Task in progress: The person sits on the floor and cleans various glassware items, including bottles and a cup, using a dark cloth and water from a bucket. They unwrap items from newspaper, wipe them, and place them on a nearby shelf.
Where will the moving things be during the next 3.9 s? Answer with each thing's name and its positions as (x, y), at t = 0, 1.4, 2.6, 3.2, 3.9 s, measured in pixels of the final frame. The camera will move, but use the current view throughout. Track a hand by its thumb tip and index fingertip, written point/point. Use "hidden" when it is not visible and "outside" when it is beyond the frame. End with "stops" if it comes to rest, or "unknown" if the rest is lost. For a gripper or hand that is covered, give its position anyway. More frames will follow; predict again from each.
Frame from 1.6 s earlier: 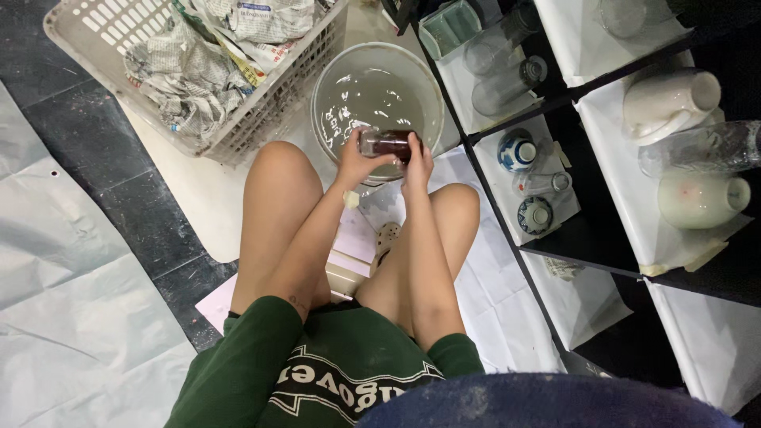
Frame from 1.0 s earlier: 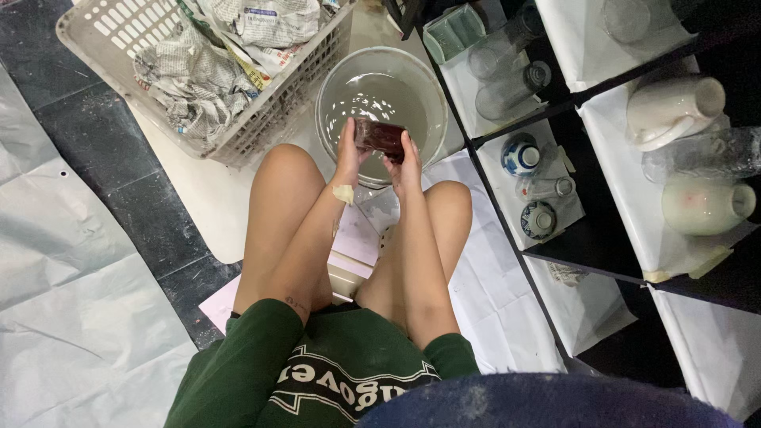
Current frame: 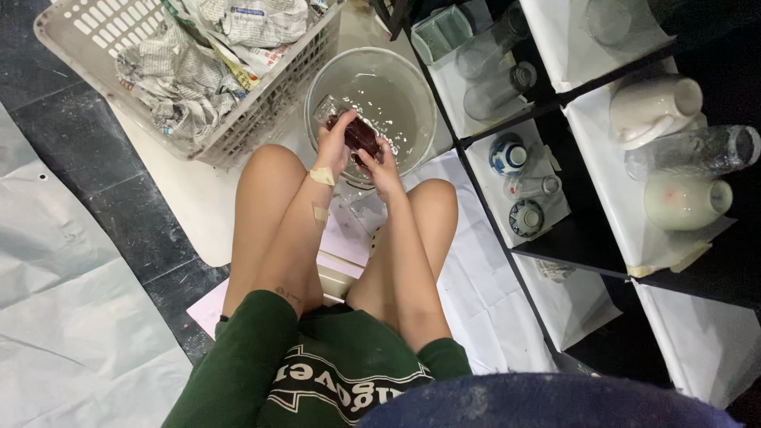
clear glass tumbler: (351, 128) (341, 126) (365, 150) (341, 133) (328, 131)
dark red cloth: (360, 138) (382, 143) (389, 148) (375, 162) (394, 177)
left hand: (351, 113)/(347, 111) (358, 126)/(351, 114) (360, 163)/(372, 138) (358, 140)/(336, 119) (349, 140)/(330, 121)
right hand: (361, 152)/(369, 140) (401, 148)/(404, 138) (378, 156)/(395, 138) (366, 165)/(383, 150) (394, 175)/(401, 174)

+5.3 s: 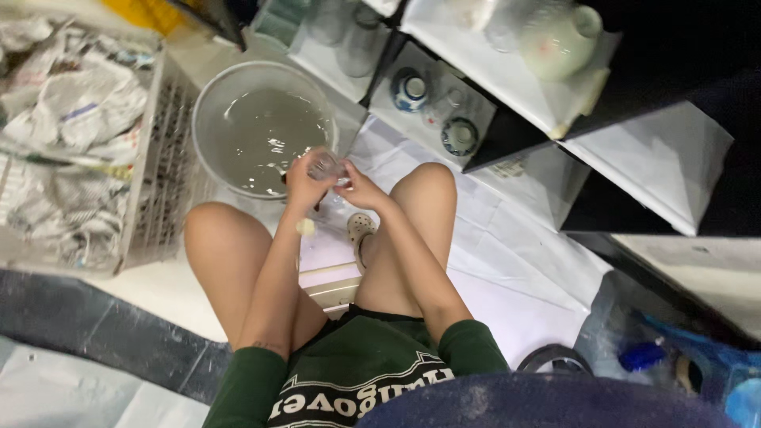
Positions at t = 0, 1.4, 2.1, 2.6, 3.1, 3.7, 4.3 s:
clear glass tumbler: (326, 168) (677, 97) hidden hidden hidden hidden hidden
dark red cloth: (289, 181) (315, 174) (303, 185) stops
crumpled newspaper sheet: (53, 208) (53, 208) (53, 208) (53, 208) (76, 221) (86, 227) (102, 240)
left hand: (334, 176)/(321, 152) (333, 179)/(317, 154) (233, 154)/(198, 127) (150, 236)/(105, 223) (135, 196)/(123, 206) (167, 245)/(159, 251) (177, 241)/(171, 242)
right hand: (335, 190)/(338, 161) (650, 93)/(692, 93) (441, 110)/(442, 98) (329, 137)/(323, 122) (340, 141)/(335, 129) (340, 148)/(336, 132) (333, 156)/(327, 139)

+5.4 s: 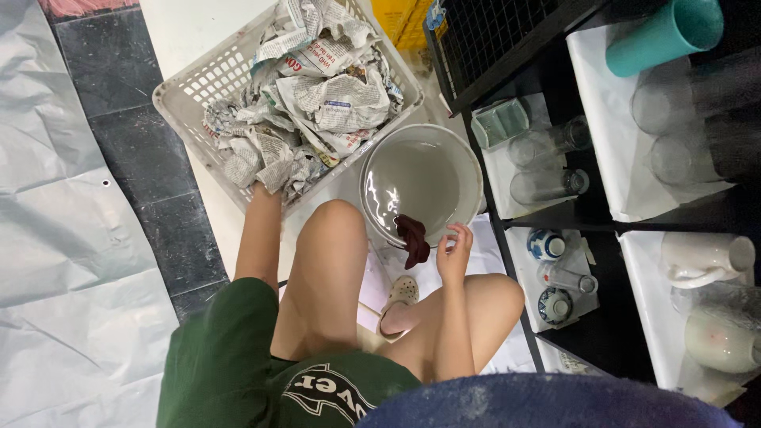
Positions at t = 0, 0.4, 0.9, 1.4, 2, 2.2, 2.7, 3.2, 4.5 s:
newspaper piece with light blue lettering: hidden hidden hidden (243, 107) (449, 184) (408, 240) (446, 286) (441, 277) (381, 285)
crumpled newspaper sheet: (258, 155) (261, 157) (257, 107) (288, 79) (291, 111) (291, 111) (291, 111) (292, 92) (268, 102)
left hand: (281, 160)/(272, 147) (282, 171)/(272, 157) (270, 158)/(260, 139) (256, 136)/(239, 111) (405, 263)/(410, 228) (398, 268)/(400, 240) (376, 237)/(377, 200) (311, 130)/(314, 106) (377, 291)/(368, 237)
right hand: (444, 237)/(449, 227) (440, 236)/(445, 224) (439, 235)/(443, 225) (441, 238)/(446, 229) (416, 232)/(422, 217) (421, 245)/(425, 232) (470, 262)/(473, 253) (462, 267)/(468, 257) (402, 251)/(398, 242)

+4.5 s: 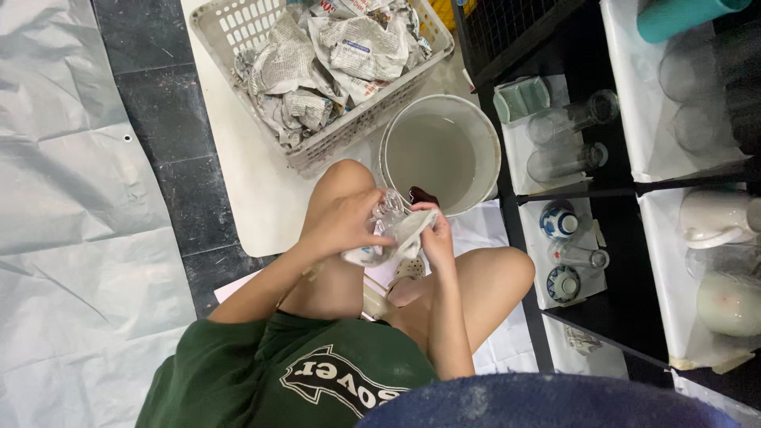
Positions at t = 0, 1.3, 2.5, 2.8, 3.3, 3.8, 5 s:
dark red cloth: (422, 197) (424, 205) (475, 188) (478, 169) (458, 182) (468, 180) (475, 180)
clear stemmed glass: (388, 214) (312, 109) (433, 166) (433, 158) (417, 147) (431, 150) (413, 145)
newspaper piece with light blue lettering: (398, 240) (290, 75) stops
left hand: (394, 245)/(388, 193) (330, 107)/(321, 104) (433, 168)/(434, 156) (442, 155)/(434, 148) (420, 162)/(407, 131) (433, 171)/(431, 155) (407, 161)/(405, 147)
right hand: (418, 216)/(414, 208) (425, 222)/(431, 206) (497, 200)/(483, 185) (506, 182)/(489, 172) (481, 183)/(470, 181) (486, 184)/(476, 182) (494, 185)/(484, 185)

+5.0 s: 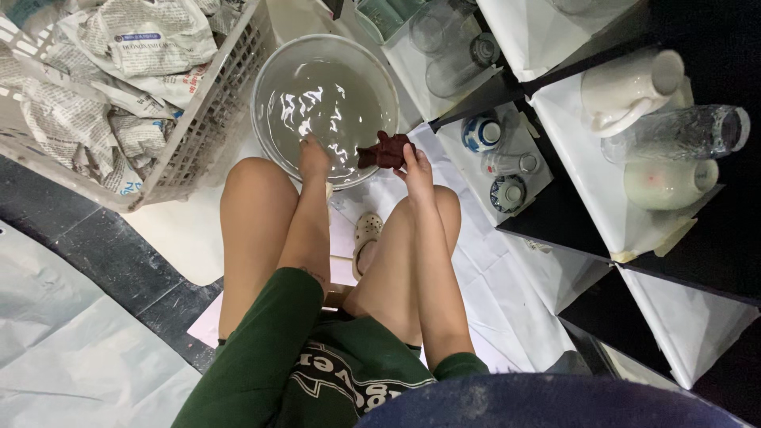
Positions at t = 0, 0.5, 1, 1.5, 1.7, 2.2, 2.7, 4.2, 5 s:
dark red cloth: (385, 151) (387, 151) (386, 151) (384, 152) (384, 151) (368, 151) (363, 149) (362, 158) (344, 150)
clear stemmed glass: (319, 133) (330, 134) (333, 134) (334, 146) (343, 139) (324, 142) (334, 143) (337, 146) (338, 126)
left hand: (322, 152)/(313, 139) (318, 151)/(310, 141) (316, 154)/(309, 141) (323, 147)/(317, 134) (325, 138)/(327, 131) (306, 135)/(315, 130) (315, 141)/(319, 134) (331, 146)/(321, 117) (327, 114)/(337, 94)
right hand: (409, 147)/(401, 149) (410, 147)/(402, 149) (408, 146)/(400, 148) (407, 147)/(400, 149) (407, 144)/(397, 146) (392, 131)/(384, 136) (365, 134)/(369, 129) (366, 146)/(365, 142) (353, 136)/(347, 123)

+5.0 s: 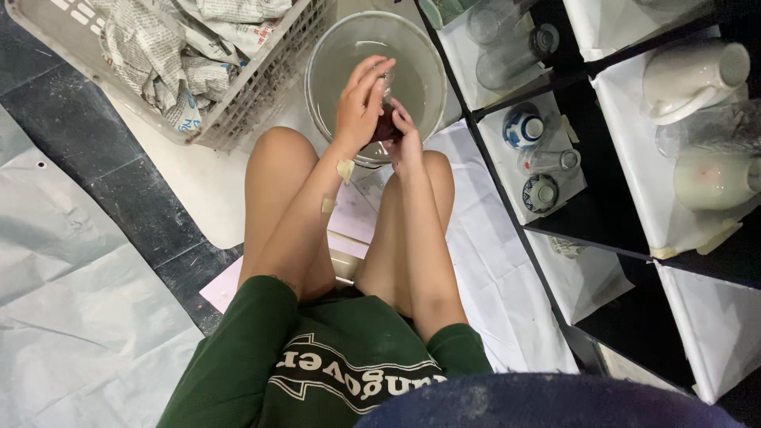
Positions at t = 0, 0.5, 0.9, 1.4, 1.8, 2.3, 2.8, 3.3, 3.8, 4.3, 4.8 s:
dark red cloth: (384, 126) (387, 126) (403, 105) (410, 89) (412, 106) (377, 137) (371, 123) (386, 118) (375, 131) stops
clear stemmed glass: (385, 97) (353, 114) (349, 94) (357, 87) (385, 82) (375, 105) (369, 95) (386, 86) (378, 91) stops
left hand: (379, 79)/(393, 60) (336, 94)/(336, 93) (344, 85)/(338, 78) (353, 80)/(358, 81) (368, 69)/(376, 63) (357, 82)/(364, 68) (366, 80)/(378, 59) (386, 110)/(378, 76) (386, 109)/(379, 79) (383, 123)/(379, 84) (380, 126)/(378, 82)
right hand: (396, 112)/(392, 99) (405, 113)/(410, 106) (415, 105)/(421, 98) (427, 93)/(432, 86) (419, 104)/(427, 96) (386, 126)/(401, 108) (381, 118)/(380, 104) (392, 114)/(394, 99) (391, 118)/(391, 105) (388, 120)/(388, 111) (389, 121)/(388, 116)

